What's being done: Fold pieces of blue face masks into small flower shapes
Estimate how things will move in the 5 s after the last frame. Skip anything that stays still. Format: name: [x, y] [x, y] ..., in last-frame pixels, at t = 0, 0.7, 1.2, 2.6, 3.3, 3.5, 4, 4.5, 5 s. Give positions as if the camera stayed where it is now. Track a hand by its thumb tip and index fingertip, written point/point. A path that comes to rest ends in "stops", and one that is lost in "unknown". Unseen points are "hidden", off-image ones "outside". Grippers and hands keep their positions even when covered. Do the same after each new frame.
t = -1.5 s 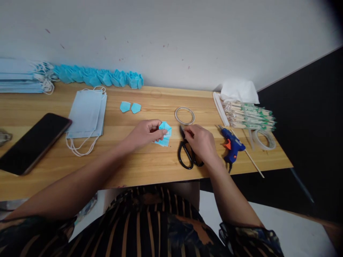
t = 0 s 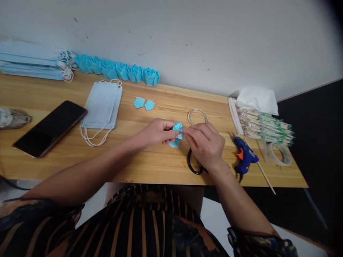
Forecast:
folded blue mask petal: [178, 131] [176, 129] [176, 124] [173, 121] stops
left hand: [179, 135]/[173, 139] [177, 132]/[171, 138] [177, 126]/[170, 133] [173, 120]/[169, 130] [174, 126]/[172, 130] stops
right hand: [187, 132]/[180, 133] [185, 132]/[177, 134] [192, 121]/[183, 115] [178, 124]/[178, 126] [180, 124]/[176, 122] [179, 124]/[176, 122] [181, 123]/[177, 126] [186, 120]/[182, 123] [183, 123]/[178, 124]

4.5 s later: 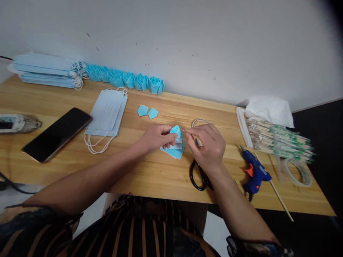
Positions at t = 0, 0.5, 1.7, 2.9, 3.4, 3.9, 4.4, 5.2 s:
folded blue mask petal: [176, 133] [176, 133] [178, 135] [181, 130] [176, 122] [182, 126] [178, 123] [177, 127]
black scissors: [198, 171] [198, 171] [198, 171] [198, 171] [201, 165] [227, 159] stops
left hand: [177, 136]/[173, 142] [177, 135]/[173, 143] [179, 137]/[175, 143] [177, 135]/[170, 140] [172, 126]/[169, 135] [178, 131]/[173, 139] [176, 127]/[169, 132] [176, 132]/[170, 137]
right hand: [188, 132]/[184, 135] [185, 134]/[180, 135] [182, 136]/[178, 127] [189, 128]/[184, 119] [203, 175]/[203, 161] [212, 141]/[206, 133] [177, 129]/[186, 136] [179, 132]/[182, 136]

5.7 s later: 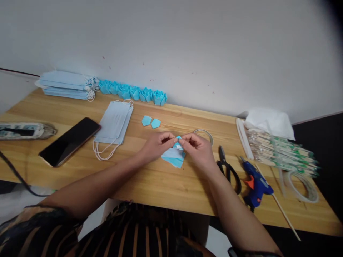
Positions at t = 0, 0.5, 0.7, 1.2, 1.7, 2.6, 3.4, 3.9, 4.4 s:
folded blue mask petal: [178, 142] [180, 138] [178, 136] [178, 135] [178, 137] [164, 111] [127, 132] [126, 132] [152, 133]
left hand: [179, 139]/[173, 145] [176, 140]/[171, 144] [175, 138]/[170, 142] [178, 140]/[170, 144] [178, 142]/[168, 146] [161, 114]/[158, 114] [121, 131]/[122, 131] [120, 132]/[124, 128] [148, 133]/[153, 126]
right hand: [179, 140]/[180, 143] [189, 131]/[183, 141] [187, 133]/[183, 142] [178, 139]/[181, 145] [182, 135]/[181, 143] [188, 129]/[187, 129] [190, 130]/[187, 128] [189, 130]/[186, 129] [180, 136]/[176, 135]

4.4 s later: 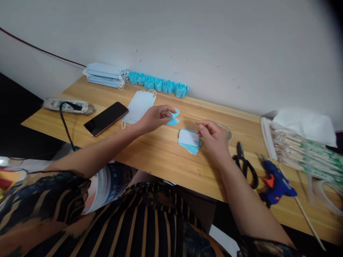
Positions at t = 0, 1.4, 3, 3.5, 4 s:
folded blue mask petal: [173, 121] [193, 126] [178, 125] stops
left hand: [170, 119]/[174, 114] [190, 131]/[185, 134] unknown
right hand: [199, 125]/[195, 125] [193, 130]/[195, 116] [208, 123]/[207, 118] [210, 122]/[210, 116] [279, 116]/[281, 103]

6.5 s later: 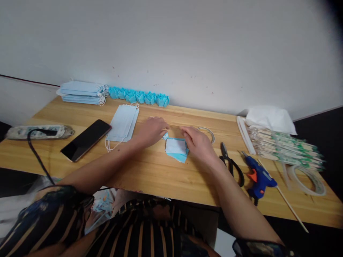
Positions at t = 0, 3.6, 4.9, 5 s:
folded blue mask petal: [165, 135] [163, 136] [166, 127] [167, 127]
right hand: [185, 135]/[177, 131] [183, 139]/[178, 139] [170, 124]/[164, 120] [170, 124]/[165, 118]

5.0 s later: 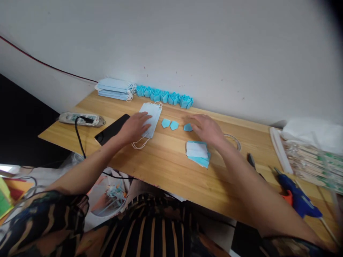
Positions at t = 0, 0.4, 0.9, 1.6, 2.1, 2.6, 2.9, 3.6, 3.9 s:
black smartphone: [112, 129] [119, 128] [106, 133] stops
small stack of blue face masks: [148, 119] [148, 119] [148, 119] [148, 119] [143, 125] [140, 128] stops
rectangular cut mask piece: [197, 150] [197, 150] [197, 150] [197, 150] [197, 150] [197, 150] [199, 148] [202, 133] [208, 123]
left hand: [148, 125]/[150, 118] [121, 135]/[118, 121] [107, 142]/[94, 125] [152, 132]/[151, 128] [149, 141]/[148, 134] [193, 147]/[194, 149] [191, 149]/[194, 149] [205, 126]/[195, 130] [195, 115]/[192, 131]
right hand: [193, 124]/[188, 118] [200, 135]/[193, 128] [205, 142]/[199, 135] [217, 149]/[210, 140] [250, 149]/[242, 141] [212, 151]/[209, 151] [211, 157]/[199, 153] [213, 131]/[211, 135] [219, 130]/[214, 130]

